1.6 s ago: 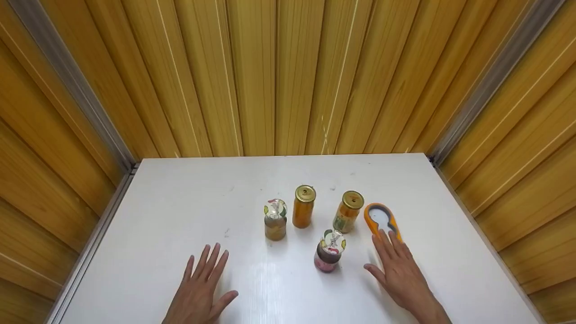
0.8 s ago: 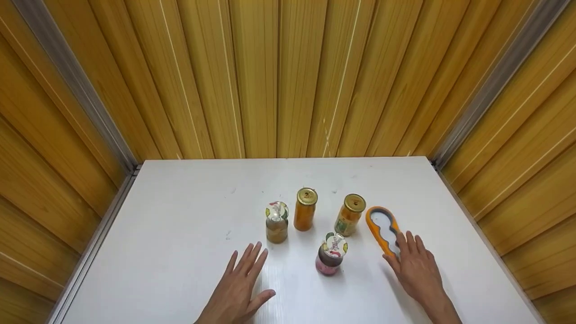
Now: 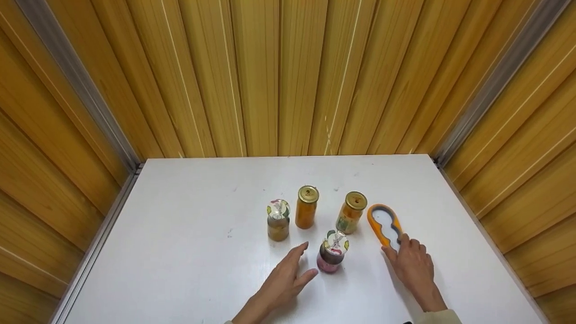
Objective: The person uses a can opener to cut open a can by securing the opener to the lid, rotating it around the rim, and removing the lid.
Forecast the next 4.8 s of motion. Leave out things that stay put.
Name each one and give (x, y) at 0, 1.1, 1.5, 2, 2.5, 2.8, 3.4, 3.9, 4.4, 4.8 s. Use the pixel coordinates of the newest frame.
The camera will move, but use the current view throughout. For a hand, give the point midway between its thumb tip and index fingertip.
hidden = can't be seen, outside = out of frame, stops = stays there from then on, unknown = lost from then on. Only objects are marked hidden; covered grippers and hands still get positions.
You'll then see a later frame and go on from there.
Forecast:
orange and gray jar opener: (387, 229) (387, 229) (387, 232) (392, 232) (389, 222) (376, 222) (332, 237) (324, 242) (320, 244) (316, 249)
dark jar with pink label: (330, 258) (331, 255) (330, 254) (330, 255) (325, 257) (321, 259) (318, 261) (316, 260) (314, 262) (309, 268)
white floral jar lid: (337, 242) (335, 242) (335, 242) (335, 242) (330, 245) (326, 247) (323, 248) (327, 245) (324, 247) (319, 252)
left hand: (318, 258) (343, 250) (342, 252) (341, 252) (337, 254) (333, 256) (331, 258) (331, 257) (330, 260) (328, 267)
right hand: (398, 247) (397, 254) (399, 255) (405, 252) (401, 242) (389, 241) (349, 252) (341, 255) (337, 259) (334, 265)

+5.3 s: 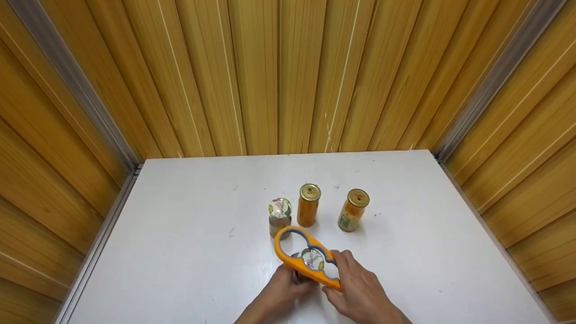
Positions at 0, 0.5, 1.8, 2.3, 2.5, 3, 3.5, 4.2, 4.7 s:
orange and gray jar opener: (309, 257) (300, 263) stops
white floral jar lid: (312, 259) (303, 265) stops
left hand: (321, 271) (312, 275) (313, 272) (310, 270) (311, 270) (311, 272) stops
right hand: (328, 275) (322, 292) (319, 294) (321, 290) (318, 275) stops

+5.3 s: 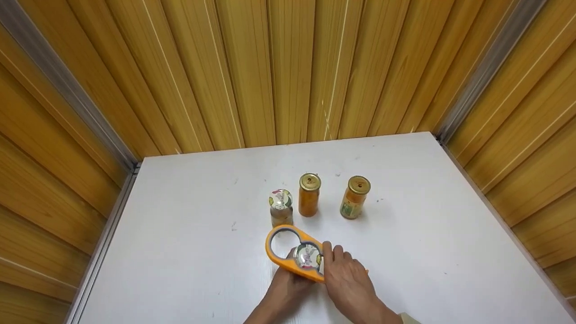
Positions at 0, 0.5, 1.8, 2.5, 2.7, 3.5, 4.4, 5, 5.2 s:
dark jar with pink label: hidden hidden hidden hidden hidden (298, 269) (284, 258) (255, 250) (250, 245)
white floral jar lid: (308, 257) (308, 257) (305, 255) (303, 254) (302, 253) (303, 244) (314, 251) (319, 254) (318, 256)
left hand: (319, 261) (318, 265) (317, 263) (311, 261) (310, 261) (312, 262) (292, 256) (267, 248) (260, 243)
right hand: (332, 263) (331, 259) (326, 249) (318, 242) (316, 240) (316, 235) (330, 242) (333, 247) (333, 248)

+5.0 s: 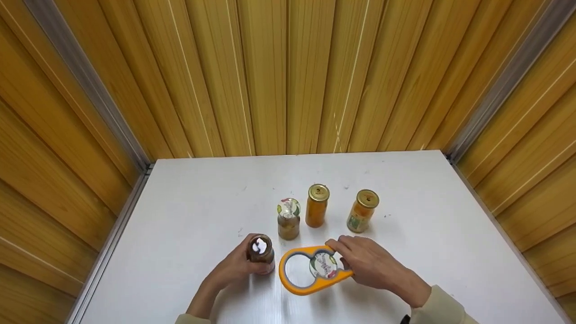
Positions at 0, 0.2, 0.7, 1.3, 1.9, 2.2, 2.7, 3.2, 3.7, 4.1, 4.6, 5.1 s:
dark jar with pink label: (261, 257) (257, 252) (241, 235) (232, 215) (226, 205) stops
left hand: (273, 256) (266, 251) (250, 233) (239, 214) (232, 203) (230, 202) (230, 204) (221, 215) (264, 237) (302, 255) (319, 264) (325, 265)

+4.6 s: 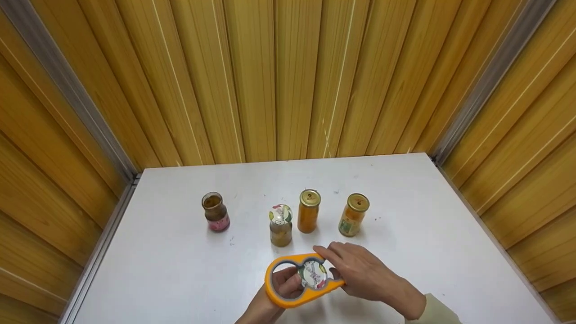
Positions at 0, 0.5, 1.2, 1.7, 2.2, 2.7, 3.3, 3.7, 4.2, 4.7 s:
orange and gray jar opener: (306, 277) (305, 281) (309, 282) (308, 280) (311, 277) (316, 273) stops
white floral jar lid: (313, 274) (313, 279) (316, 281) (316, 279) (302, 280) (259, 274) (206, 251) (208, 244) (217, 244) (219, 243)
left hand: (313, 269) (318, 270) (321, 275) (320, 276) (306, 282) (259, 275) (206, 255) (209, 250) (219, 252) (222, 251)
right hand: (328, 265) (326, 270) (331, 270) (329, 272) (331, 270) (335, 269) stops

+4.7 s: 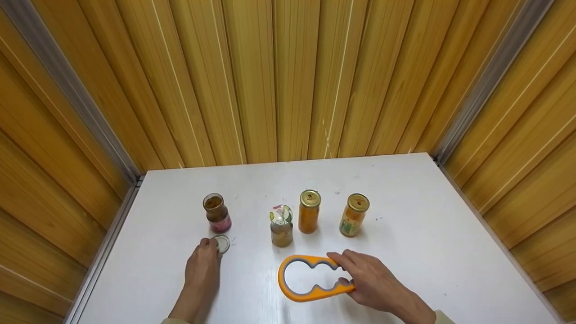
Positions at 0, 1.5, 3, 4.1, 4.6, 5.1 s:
orange and gray jar opener: (318, 277) (329, 263) (340, 241) (334, 237) (330, 236) (320, 244)
tan jar with floral lid: (282, 226) (282, 226) (282, 224) (281, 242) (282, 258) (293, 272)
left hand: (223, 252) (258, 235) (290, 223) (287, 242) (288, 256) (302, 270)
right hand: (336, 273) (348, 268) (363, 255) (357, 251) (353, 251) (344, 255)

